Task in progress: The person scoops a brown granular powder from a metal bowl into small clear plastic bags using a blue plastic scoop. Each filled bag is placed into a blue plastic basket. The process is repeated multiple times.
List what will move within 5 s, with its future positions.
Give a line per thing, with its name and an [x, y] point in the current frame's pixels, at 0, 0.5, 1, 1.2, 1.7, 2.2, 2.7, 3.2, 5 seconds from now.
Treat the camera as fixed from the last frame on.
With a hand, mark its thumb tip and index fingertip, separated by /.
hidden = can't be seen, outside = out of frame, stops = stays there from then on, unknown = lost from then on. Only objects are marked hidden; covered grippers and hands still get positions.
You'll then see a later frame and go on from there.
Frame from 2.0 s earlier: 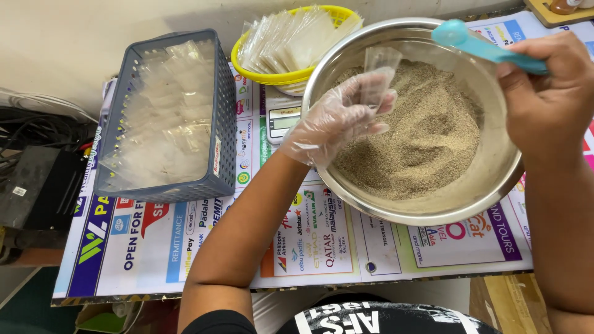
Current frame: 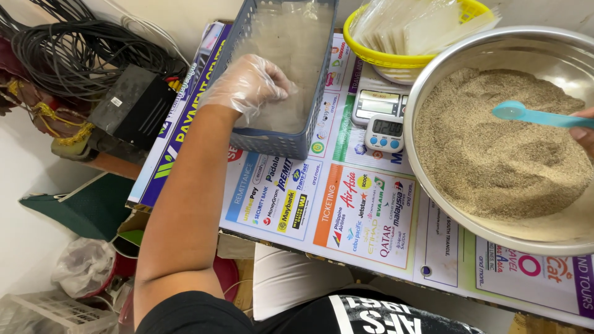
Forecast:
blue plastic scoop: [548, 118] [548, 119] [548, 120] [548, 121] [548, 123] [549, 123] [548, 123] [551, 122] [583, 101]
small clear plastic bag: [282, 104] [285, 107] [267, 108] [273, 108] [281, 104] [263, 100] [285, 112] hidden hidden
left hand: [284, 97]/[289, 95] [273, 115]/[297, 107] [237, 120]/[244, 110] [268, 122]/[265, 109] [259, 91]/[295, 91] [231, 87]/[268, 84] [270, 107]/[284, 118] [300, 130]/[287, 130] [489, 50]/[489, 65]

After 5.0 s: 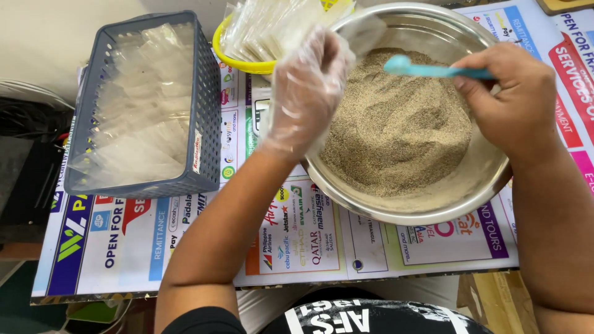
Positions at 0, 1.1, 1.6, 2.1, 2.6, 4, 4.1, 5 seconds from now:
blue plastic scoop: [440, 71] [442, 86] [425, 101] [405, 120] [426, 98] [416, 101] [420, 97] [439, 71]
small clear plastic bag: [358, 39] [370, 99] [364, 104] [379, 114] [386, 99] [356, 67] [355, 67] [366, 79]
left hand: [339, 48]/[343, 62] [363, 110]/[356, 112] [365, 111]/[364, 108] [386, 129]/[379, 83] [359, 109]/[391, 67] [352, 107]/[342, 39] [349, 104]/[338, 40] [343, 112]/[349, 49]
right hand: [454, 74]/[454, 67] [463, 82]/[467, 76] [446, 97]/[446, 88] [422, 120]/[416, 79] [451, 101]/[443, 64] [425, 110]/[422, 93] [429, 105]/[426, 87] [442, 82]/[449, 61]

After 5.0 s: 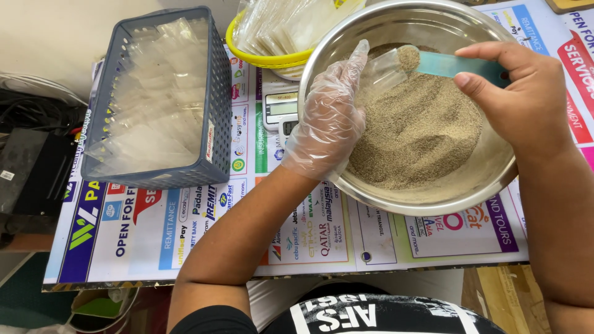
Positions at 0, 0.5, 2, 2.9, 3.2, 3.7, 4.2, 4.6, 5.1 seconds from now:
blue plastic scoop: [450, 66] [440, 75] [436, 81] [433, 84] [434, 85] [432, 85] [433, 85] [433, 87] [425, 90]
small clear plastic bag: [378, 74] [378, 86] [369, 66] [340, 59] [201, 77] [177, 113] [186, 123] [185, 129] hidden
left hand: [353, 107]/[362, 43] [369, 118]/[373, 52] [378, 97]/[377, 76] [323, 72]/[317, 67] [201, 68]/[199, 60] [165, 116]/[170, 111] [171, 137]/[173, 129] [154, 112]/[174, 104] [276, 19]/[268, 13]
right hand: [454, 77]/[460, 55] [454, 72]/[470, 71] [447, 88]/[458, 81] [446, 88]/[456, 81] [444, 90]/[456, 83] [443, 90]/[455, 82] [444, 89]/[455, 83] [443, 92]/[454, 85] [438, 97]/[448, 88]

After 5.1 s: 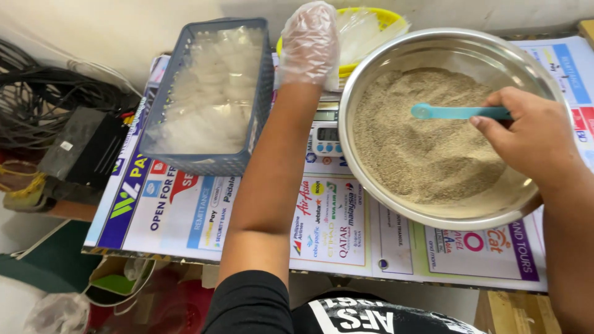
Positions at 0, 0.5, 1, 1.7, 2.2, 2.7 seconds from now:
blue plastic scoop: [462, 113] [459, 112] [458, 110] [437, 164] [451, 118] [480, 87]
small clear plastic bag: hidden hidden [419, 45] [418, 74] [422, 76] [419, 88]
left hand: [324, 34]/[317, 28] [351, 1]/[340, 3] [396, 54]/[396, 58] [406, 80]/[406, 79] [412, 76]/[415, 71] [409, 87]/[406, 91]
right hand: [475, 121]/[486, 113] [473, 119]/[481, 117] [467, 123]/[468, 105] [448, 165]/[460, 164] [467, 125]/[470, 123] [494, 91]/[498, 91]

